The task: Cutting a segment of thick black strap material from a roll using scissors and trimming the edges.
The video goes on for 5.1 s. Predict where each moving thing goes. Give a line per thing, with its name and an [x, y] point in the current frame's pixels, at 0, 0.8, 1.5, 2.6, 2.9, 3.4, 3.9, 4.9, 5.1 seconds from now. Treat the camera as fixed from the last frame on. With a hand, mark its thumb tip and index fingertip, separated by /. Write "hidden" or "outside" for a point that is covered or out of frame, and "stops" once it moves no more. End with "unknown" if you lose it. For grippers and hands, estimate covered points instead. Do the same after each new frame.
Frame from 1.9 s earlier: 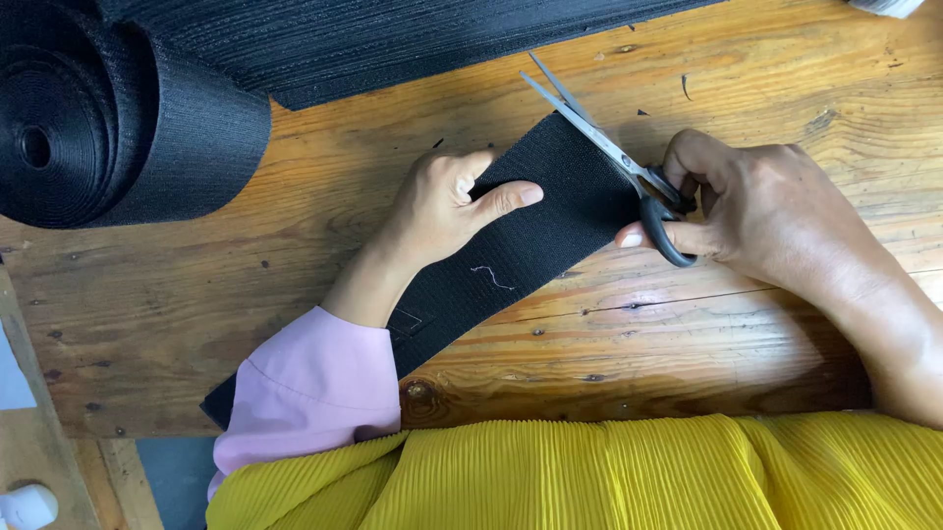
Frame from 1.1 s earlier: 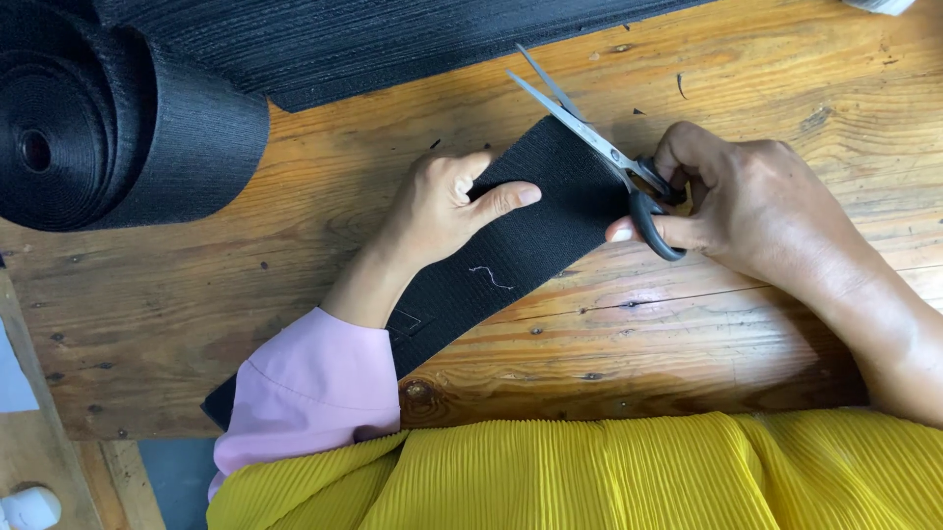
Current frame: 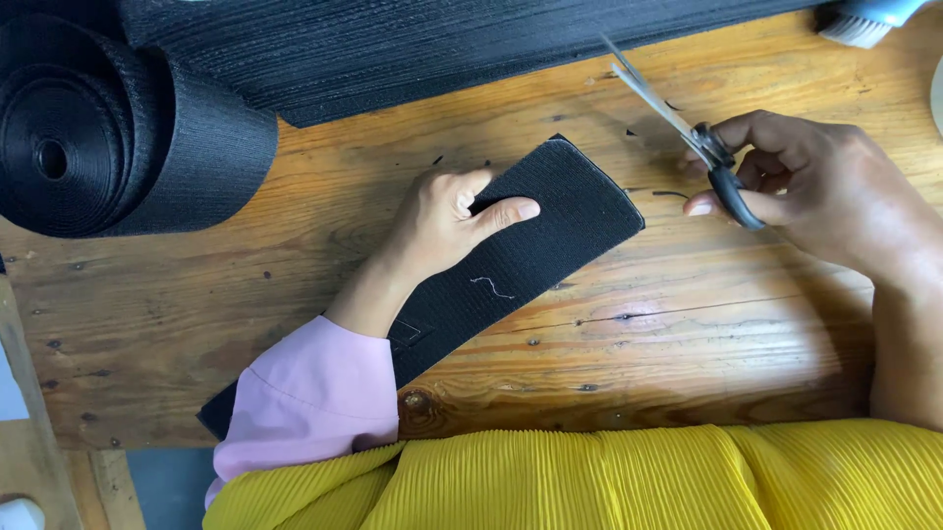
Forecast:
black-handled scissors: [694, 143] [675, 136] [676, 140] [663, 145] [668, 151] [652, 169] [636, 169] [626, 163] [625, 164]
left hand: [530, 209]/[493, 216] [534, 207]/[480, 219] [534, 205]/[490, 214] [538, 204]/[478, 217] [538, 208]/[506, 211] [538, 209]/[520, 193] [537, 209]/[482, 220] stops
right hand: [694, 214]/[700, 163] [700, 216]/[717, 158] [699, 218]/[716, 156] [685, 220]/[713, 166] [693, 226]/[710, 173] [683, 245]/[691, 183] [665, 244]/[686, 184] [666, 221]/[684, 184] [649, 237]/[685, 182]

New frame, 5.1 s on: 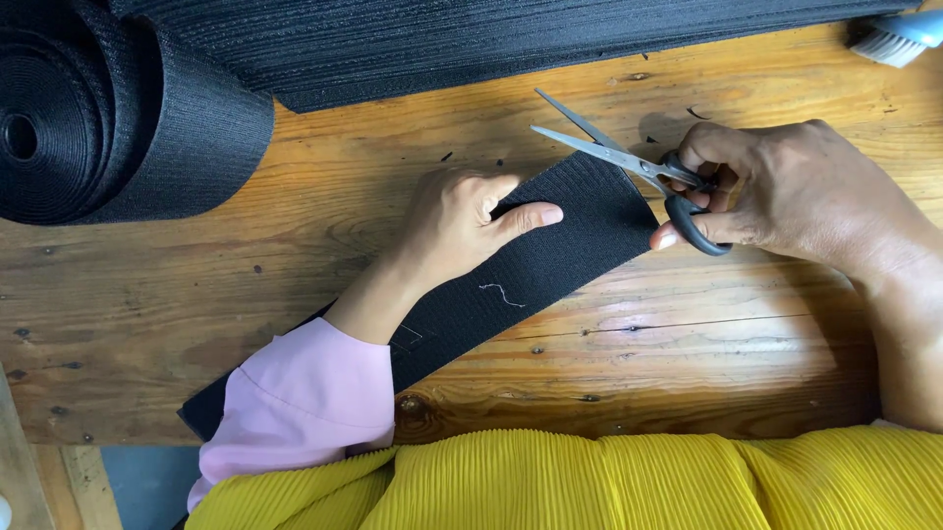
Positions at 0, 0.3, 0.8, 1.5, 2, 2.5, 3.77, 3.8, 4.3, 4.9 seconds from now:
black-handled scissors: [644, 168] [644, 167] [642, 167] [646, 164] [650, 163] [654, 163] [676, 167] [678, 166] [677, 160] [666, 174]
left hand: [556, 211]/[486, 220] [555, 211]/[492, 218] [553, 211]/[489, 220] [555, 209]/[493, 218] [555, 209]/[497, 221] [553, 210]/[486, 219] [553, 215]/[491, 220] [553, 216]/[490, 220] [555, 217]/[491, 222] [553, 220]/[513, 216]
right hand: [664, 245]/[705, 191] [660, 249]/[707, 190] [655, 248]/[709, 195] [661, 237]/[707, 185] [678, 231]/[718, 178] [677, 229]/[736, 183] [716, 230]/[712, 201] [718, 234]/[712, 203] [715, 208]/[721, 190] [702, 246]/[719, 170]

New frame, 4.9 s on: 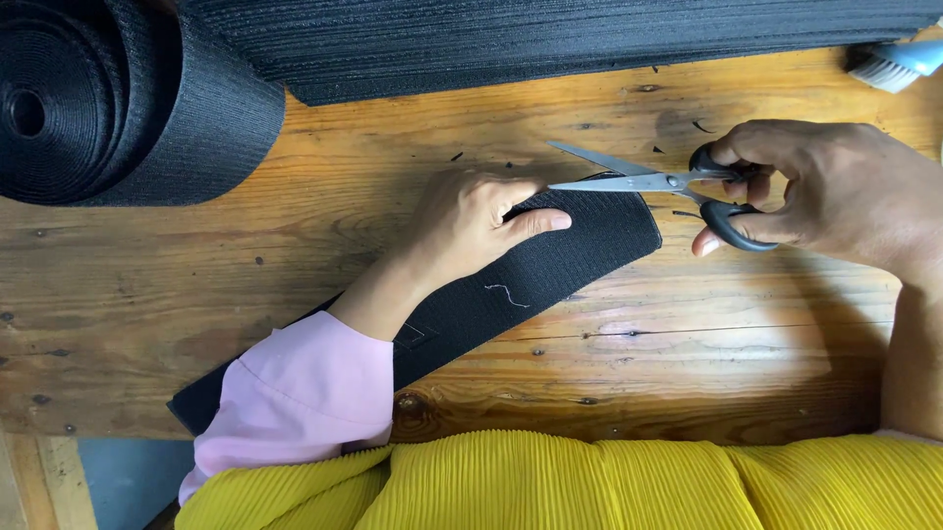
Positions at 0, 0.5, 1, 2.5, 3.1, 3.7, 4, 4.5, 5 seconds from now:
left hand: [565, 221]/[523, 217] [565, 223]/[520, 218] [566, 218]/[520, 218] [562, 220]/[537, 211] [563, 219]/[508, 222] [565, 218]/[517, 217] [564, 216]/[506, 221] stops
right hand: [706, 253]/[724, 181] [699, 257]/[717, 183] [692, 247]/[731, 182] [690, 242]/[729, 178] [688, 242]/[719, 169] [680, 236]/[725, 176] stops

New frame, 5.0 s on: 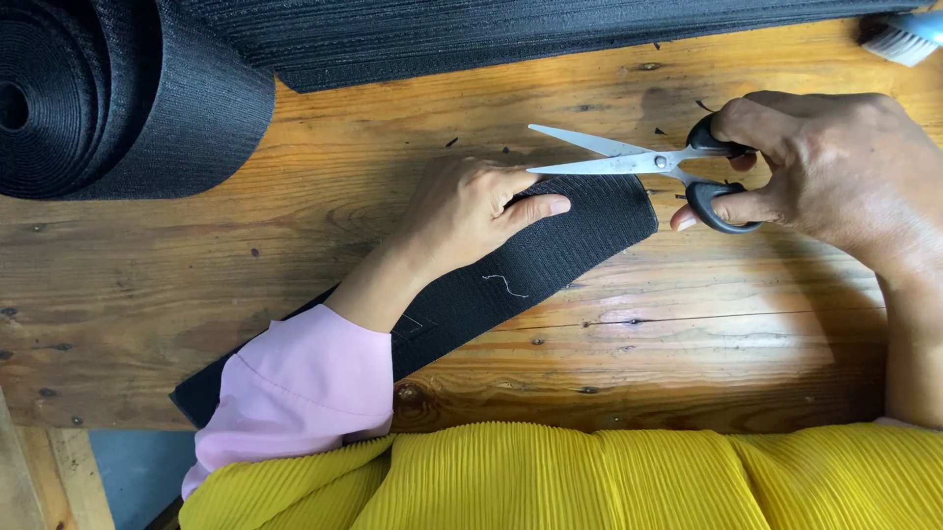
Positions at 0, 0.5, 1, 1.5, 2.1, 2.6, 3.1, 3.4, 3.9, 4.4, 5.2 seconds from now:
black-handled scissors: [660, 162] [693, 131] [708, 147] [721, 126] [708, 161] [716, 144] [710, 133] [713, 133] [728, 146] [734, 154] [790, 138]
left hand: [564, 202]/[501, 210] [566, 204]/[518, 204] [558, 205]/[486, 209] [558, 200]/[491, 208] [567, 201]/[487, 203] [570, 195]/[485, 197] [565, 181]/[501, 211] [561, 181]/[497, 216] [557, 183]/[491, 199] [561, 182]/[493, 198] [551, 196]/[501, 190]
right hand: [683, 226]/[729, 153] [705, 182]/[728, 126] [721, 225]/[739, 171] [710, 204]/[726, 158] [645, 223]/[681, 193] [646, 215]/[685, 186] [641, 208]/[660, 164] [643, 209]/[663, 163] [656, 223]/[693, 176] [666, 223]/[691, 191] [733, 205]/[739, 177]

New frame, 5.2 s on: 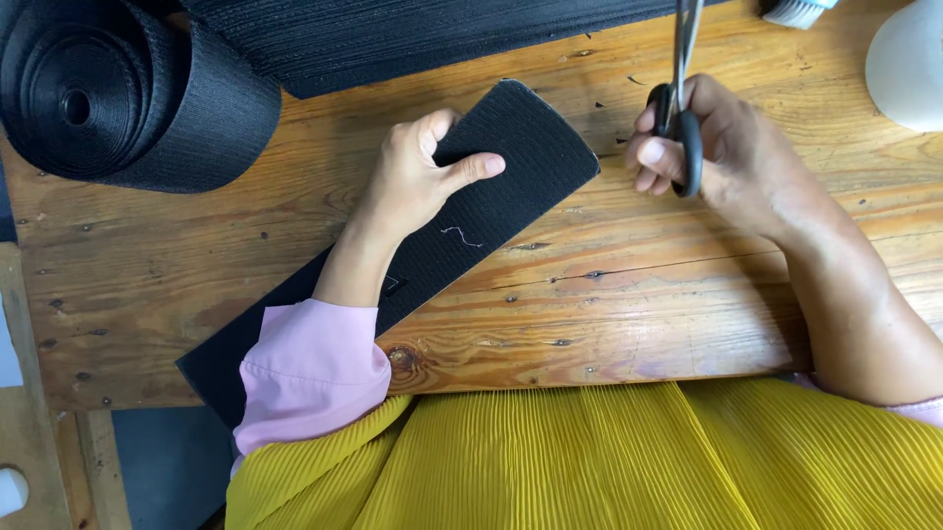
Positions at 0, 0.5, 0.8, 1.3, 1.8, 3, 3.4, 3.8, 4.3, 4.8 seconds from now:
black-handled scissors: [679, 85] [596, 143] [572, 161] [563, 164] stops
flat black strap segment: [407, 264] [380, 253] stops
left hand: [500, 159]/[461, 159] [450, 130]/[438, 92] [438, 125]/[419, 114] [447, 125]/[426, 111] [447, 131]/[434, 89] [449, 130]/[427, 121] [449, 128]/[427, 122] [449, 129]/[423, 125] [450, 130]/[412, 136] [450, 131]/[414, 135]
right hand: [644, 146]/[651, 127] [578, 201]/[594, 174] [556, 218]/[567, 185] [549, 219]/[560, 194] [541, 214]/[549, 202] [534, 215]/[553, 205] [531, 215]/[554, 207] stops

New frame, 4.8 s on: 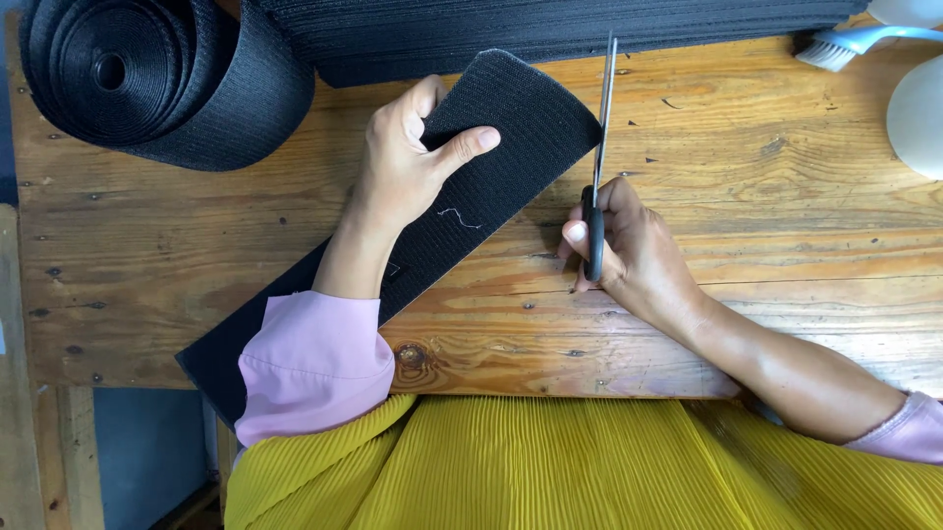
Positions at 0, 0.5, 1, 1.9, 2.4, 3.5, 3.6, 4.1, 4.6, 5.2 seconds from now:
black-handled scissors: [598, 171] [599, 172] [598, 172] [599, 170] [597, 169] [617, 150] [629, 142] [660, 123] [665, 151] [694, 144]
flat black strap segment: [405, 249] [406, 249] [406, 250] [408, 250] [406, 249] [410, 251] [410, 251] [412, 253] [416, 255] [422, 268]
left hand: [492, 132]/[455, 132] [492, 132]/[455, 133] [492, 134]/[458, 133] [493, 134]/[458, 134] [492, 132]/[457, 133] [496, 138]/[456, 139] [497, 138]/[454, 142] [497, 142]/[466, 136] [502, 149]/[492, 118] [533, 172]/[491, 166]
right hand: [567, 221]/[585, 224] [568, 223]/[588, 228] [568, 224]/[589, 227] [567, 225]/[593, 220] [569, 224]/[594, 218] [588, 201]/[637, 189] [599, 192]/[652, 175] [681, 168]/[721, 138] [691, 184]/[727, 145] [628, 190]/[607, 148]

